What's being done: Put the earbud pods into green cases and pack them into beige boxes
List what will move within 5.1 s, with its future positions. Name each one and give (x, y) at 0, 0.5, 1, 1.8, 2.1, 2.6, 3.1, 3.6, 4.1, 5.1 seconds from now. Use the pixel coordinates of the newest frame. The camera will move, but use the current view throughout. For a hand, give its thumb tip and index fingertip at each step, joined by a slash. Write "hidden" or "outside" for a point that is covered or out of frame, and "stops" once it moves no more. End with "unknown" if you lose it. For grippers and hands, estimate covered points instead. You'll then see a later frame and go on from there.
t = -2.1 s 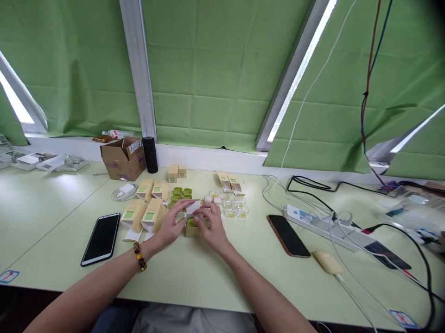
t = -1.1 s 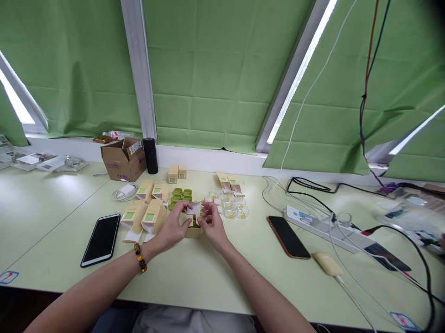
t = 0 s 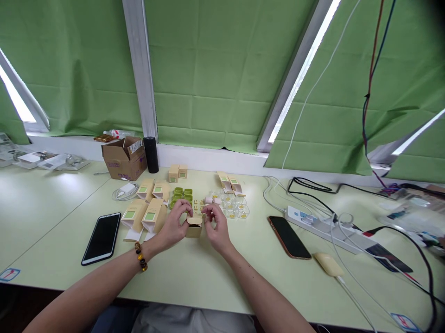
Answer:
beige cardboard box: (194, 227) (194, 227) (194, 228) (194, 226) (194, 226) (194, 224) (197, 222) (197, 222) (198, 221) (186, 175)
left hand: (187, 220)/(192, 218) (183, 220)/(190, 217) (189, 225)/(191, 224) (186, 226)/(186, 230) (187, 224)/(180, 232) (179, 216)/(187, 214) (179, 215)/(180, 221) (181, 214)/(185, 216) (200, 232)/(204, 208) (183, 175)/(191, 169)
right hand: (204, 218)/(203, 214) (199, 222)/(199, 221) (198, 225)/(197, 226) (200, 228)/(199, 232) (200, 229)/(202, 234) (204, 229)/(206, 224) (211, 222)/(215, 223) (215, 217)/(218, 220) (215, 214)/(215, 217) (211, 217)/(207, 216)

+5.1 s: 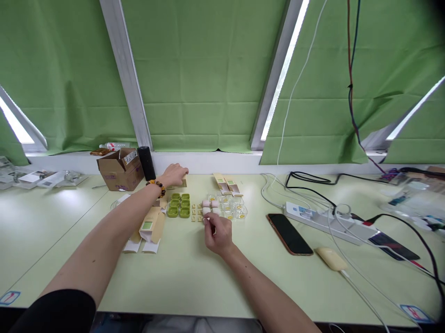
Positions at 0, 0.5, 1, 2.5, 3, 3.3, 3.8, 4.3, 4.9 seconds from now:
left hand: (179, 181)/(186, 175) (184, 189)/(189, 181) (185, 194)/(185, 189) (182, 211)/(184, 212) (171, 214)/(176, 216) (174, 220)/(181, 219) (174, 223)/(181, 224) (175, 220)/(181, 222) (186, 222)/(188, 225)
right hand: (207, 222)/(203, 221) (205, 223)/(201, 220) (204, 223)/(200, 221) (192, 241)/(191, 242) (190, 247)/(187, 245) (190, 248)/(187, 245) (190, 247)/(187, 245) (197, 228)/(193, 218) (196, 222)/(196, 209)

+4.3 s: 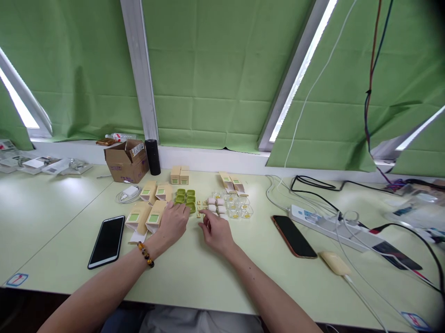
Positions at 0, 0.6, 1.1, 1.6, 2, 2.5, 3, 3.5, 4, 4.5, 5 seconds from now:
green earbud case: (191, 209) (200, 210) (201, 213) (204, 215) (201, 214) (200, 215) (190, 200) (187, 200) (186, 200) (187, 200) (192, 204)
small gold metal fitting: (199, 216) (199, 216) (199, 216) (199, 216) (199, 216) (199, 216) (199, 216) (199, 216) (204, 213) (206, 215) (207, 211)
left hand: (181, 215)/(186, 217) (194, 217)/(195, 221) (194, 220)/(199, 221) (193, 220)/(203, 212) (200, 221)/(198, 208) (201, 224)/(201, 205) (191, 206)/(191, 200) (184, 202)/(187, 204) (182, 201)/(186, 203) (183, 201)/(187, 202) (190, 209)/(194, 199)
right hand: (203, 224)/(199, 214) (203, 218)/(203, 205) (202, 220)/(204, 205) (203, 218)/(203, 215) (209, 209)/(208, 224) (206, 212)/(208, 225) (205, 216)/(201, 219) (208, 229)/(197, 223) (206, 215)/(200, 213) (207, 212)/(210, 209) (208, 212)/(207, 208)

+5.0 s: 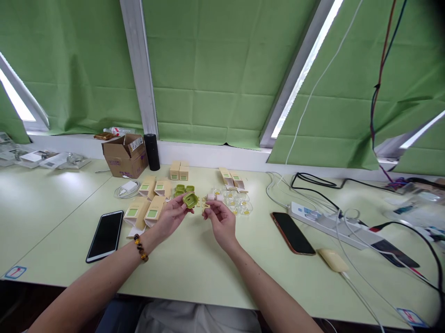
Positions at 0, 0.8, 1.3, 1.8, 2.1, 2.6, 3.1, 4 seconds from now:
green earbud case: (191, 200) (199, 211) (199, 212) (200, 214) (200, 213) (199, 207) (201, 207) (200, 211)
left hand: (189, 205)/(193, 194) (200, 219)/(200, 203) (201, 220)/(200, 205) (200, 222)/(201, 206) (199, 221)/(201, 205) (197, 214)/(196, 199) (193, 208)/(192, 205) (192, 207)/(192, 211)
right hand: (207, 208)/(206, 204) (207, 213)/(202, 210) (207, 213)/(201, 212) (206, 214)/(201, 216) (206, 215)/(200, 214) (203, 215)/(205, 198) (203, 214)/(204, 202) (201, 215)/(202, 204)

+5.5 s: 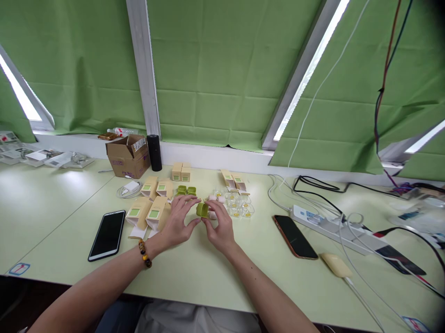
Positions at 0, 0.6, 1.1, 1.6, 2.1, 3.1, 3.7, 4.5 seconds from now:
right hand: (206, 217)/(205, 202) (206, 218)/(203, 205) (205, 219)/(199, 211) (206, 219)/(197, 210) (206, 218)/(199, 212) (206, 218)/(200, 211) (207, 218)/(199, 210) (214, 204)/(207, 215)

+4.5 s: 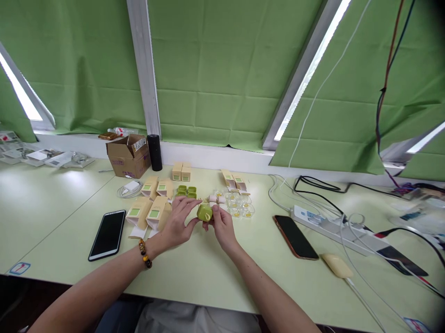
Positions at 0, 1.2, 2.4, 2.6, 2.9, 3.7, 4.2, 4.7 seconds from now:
green earbud case: (204, 213) (195, 204) (190, 197) (189, 198) (189, 198) (188, 199) (191, 205) (193, 206)
white earbud pod: hidden (223, 216) (213, 196) (211, 196) (208, 200) (210, 203) (209, 204) (205, 206)
left hand: (197, 217)/(203, 202) (195, 211)/(192, 199) (192, 206)/(187, 193) (191, 205)/(186, 192) (191, 205)/(186, 192) (191, 207)/(188, 194) (195, 212)/(190, 198) (196, 213)/(194, 199)
right hand: (214, 204)/(207, 215) (226, 201)/(225, 199) (217, 199)/(217, 193) (209, 201)/(213, 194) (212, 202)/(210, 195) (211, 208)/(212, 199) (209, 207)/(211, 196) (204, 207)/(204, 200)

